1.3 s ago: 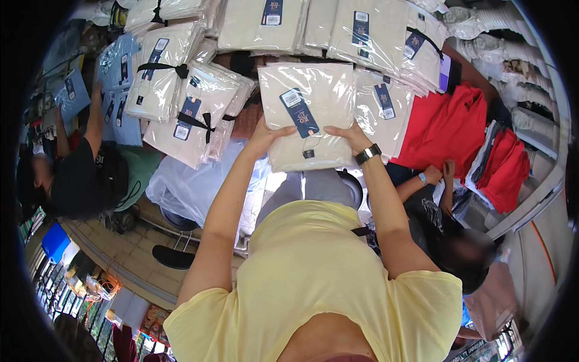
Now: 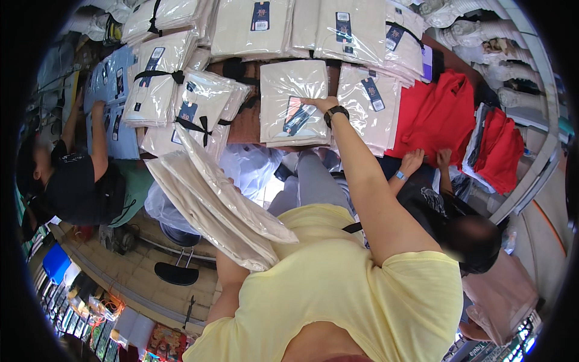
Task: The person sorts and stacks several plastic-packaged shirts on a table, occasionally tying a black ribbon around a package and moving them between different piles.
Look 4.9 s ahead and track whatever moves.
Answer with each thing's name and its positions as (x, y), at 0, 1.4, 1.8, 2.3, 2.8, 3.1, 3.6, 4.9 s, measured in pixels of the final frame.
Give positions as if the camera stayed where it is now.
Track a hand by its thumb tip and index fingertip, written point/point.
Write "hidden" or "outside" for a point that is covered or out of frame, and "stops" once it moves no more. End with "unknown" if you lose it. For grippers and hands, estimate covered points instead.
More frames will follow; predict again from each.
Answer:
stack of bagged cream shirts: (220, 201) (260, 148) (286, 114) (290, 105) stops
bagged cream shirt with orange sticker: (293, 101) (362, 29) (359, 26) (351, 19) stops
bunch of bagged cream shirts: (253, 25) (253, 25) (253, 25) (253, 25) (260, 14) (250, 17) (254, 17) (298, 112)
left hand: (218, 199)/(228, 183) (230, 171)/(240, 158) (272, 116)/(271, 114) (259, 58)/(246, 60) (248, 39)/(248, 48) (239, 44)/(239, 51) (245, 42)/(245, 52) (259, 153)/(263, 140)
right hand: (303, 101)/(322, 103) (376, 19)/(391, 16) (373, 22)/(395, 15) (368, 18)/(392, 14) (279, 40)/(293, 33) (274, 37)/(281, 38) (283, 46)/(286, 44) (330, 118)/(316, 115)

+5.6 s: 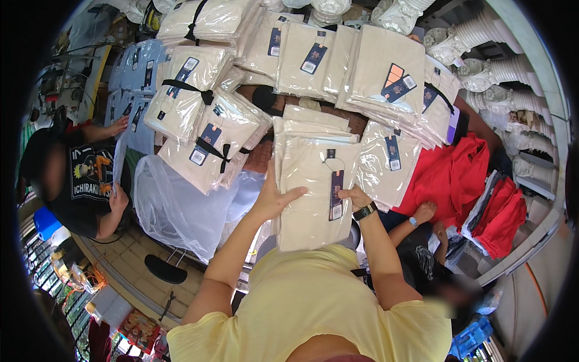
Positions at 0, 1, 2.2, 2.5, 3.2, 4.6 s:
bagged cream shirt with navy tag: (267, 43) (267, 43) (276, 37) (270, 39) (266, 13) (307, 64)
left hand: (306, 190)/(285, 155) (307, 81)/(291, 66) (299, 39)/(283, 44) (273, 45)/(278, 47) (236, 38)/(254, 32) (311, 102)/(299, 95)

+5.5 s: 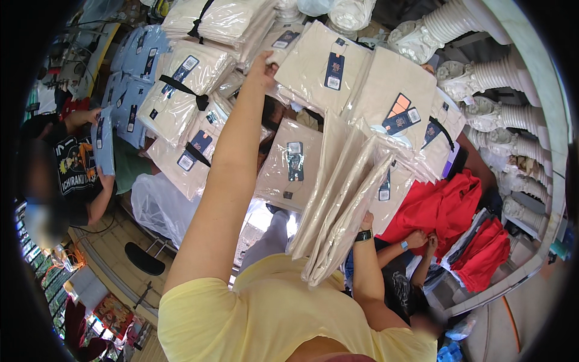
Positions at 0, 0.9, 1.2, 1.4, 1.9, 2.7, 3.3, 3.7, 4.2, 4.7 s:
bunch of bagged cream shirts: hidden (322, 200) (323, 204) (328, 212) (354, 216) (290, 99) stops
bagged cream shirt with navy tag: (279, 45) (274, 172) (273, 170) (275, 168) (284, 177) (232, 238) (256, 260) (303, 185) (307, 214) (292, 173)
left hand: (272, 51)/(275, 57) (269, 198)/(267, 196) (244, 186)/(229, 185) (244, 179)/(230, 175) (253, 189)/(253, 181) (198, 258)/(207, 234) (228, 211)/(238, 217) (271, 165)/(277, 166) (282, 203)/(283, 183) (254, 181)/(229, 174)

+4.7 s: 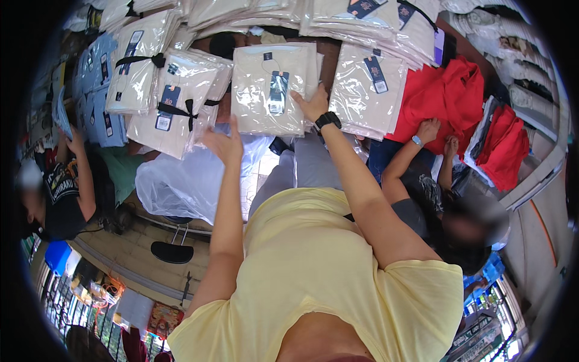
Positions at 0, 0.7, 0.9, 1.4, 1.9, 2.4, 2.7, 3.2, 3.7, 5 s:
stack of bagged cream shirts: (313, 72) (269, 97) (264, 100) (282, 109) (290, 102) (303, 130) (294, 144) (279, 166) (264, 170) (278, 92)
bagged cream shirt with navy tag: (270, 91) (269, 94) (264, 104) hidden hidden hidden hidden hidden hidden hidden
left hand: (237, 117)/(211, 124) (259, 111)/(253, 102) (260, 134)/(253, 116) (264, 139)/(256, 117) (257, 126)/(254, 107) (299, 163)/(273, 128) (308, 165)/(271, 134) (232, 113)/(271, 82) (199, 104)/(245, 90) (237, 43)/(227, 43)
right hand: (294, 94)/(323, 83) (283, 107)/(295, 93) (290, 131)/(300, 102) (304, 122)/(304, 105) (311, 114)/(311, 96) (332, 132)/(317, 117) (319, 123)/(299, 119) (302, 126)/(279, 125) (308, 141)/(282, 147) (252, 31)/(254, 40)

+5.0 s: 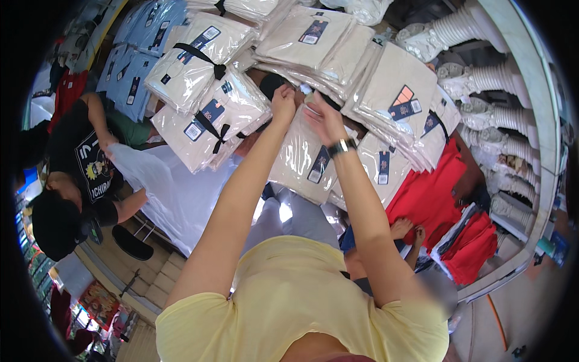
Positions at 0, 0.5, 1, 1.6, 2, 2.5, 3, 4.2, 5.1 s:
bunch of bagged cream shirts: (306, 38) (308, 35) (311, 33) (316, 45) stops
bagged cream shirt with navy tag: hidden (285, 68) (281, 66) (302, 118) (304, 171) (306, 172) (305, 172) (321, 173) (320, 196)
left hand: (294, 90)/(285, 84) (288, 67)/(290, 74) (290, 65)/(284, 70) (302, 140)/(300, 137) (271, 193)/(253, 188) (277, 181)/(271, 168) (274, 182)/(268, 169) (292, 141)/(281, 136) (313, 177)/(309, 164)
right hand: (319, 94)/(311, 99) (336, 53)/(322, 58) (326, 47)/(310, 59) (338, 112)/(355, 116) (321, 181)/(321, 172) (323, 185)/(322, 174) (323, 185)/(321, 175) (339, 180)/(340, 168) (345, 193)/(345, 180)

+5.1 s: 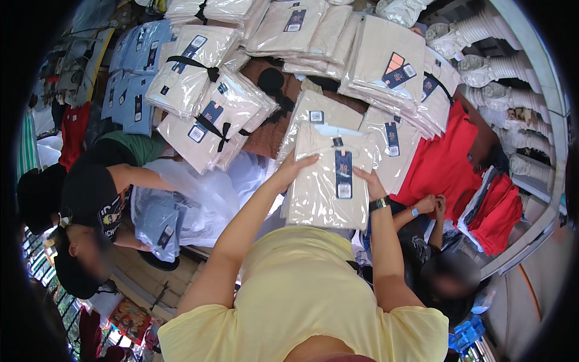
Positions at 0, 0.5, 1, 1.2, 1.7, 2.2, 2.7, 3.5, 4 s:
bagged cream shirt with navy tag: (330, 176) (322, 188) (324, 178) (345, 173) (385, 150) (384, 150) (422, 89) (403, 69) (412, 66)
left hand: (317, 158)/(313, 147) (308, 204)/(300, 169) (310, 187)/(297, 161) (332, 180)/(321, 156) (310, 142)/(296, 130) (296, 146)/(285, 131) (291, 145)/(279, 132) (297, 82)/(289, 76) (275, 43)/(268, 60)
right hand: (355, 169)/(353, 158) (343, 193)/(339, 180) (342, 182)/(341, 165) (362, 182)/(363, 165) (398, 157)/(399, 145) (394, 161)/(398, 149) (446, 101)/(438, 94) (421, 57)/(441, 51) (311, 54)/(316, 43)

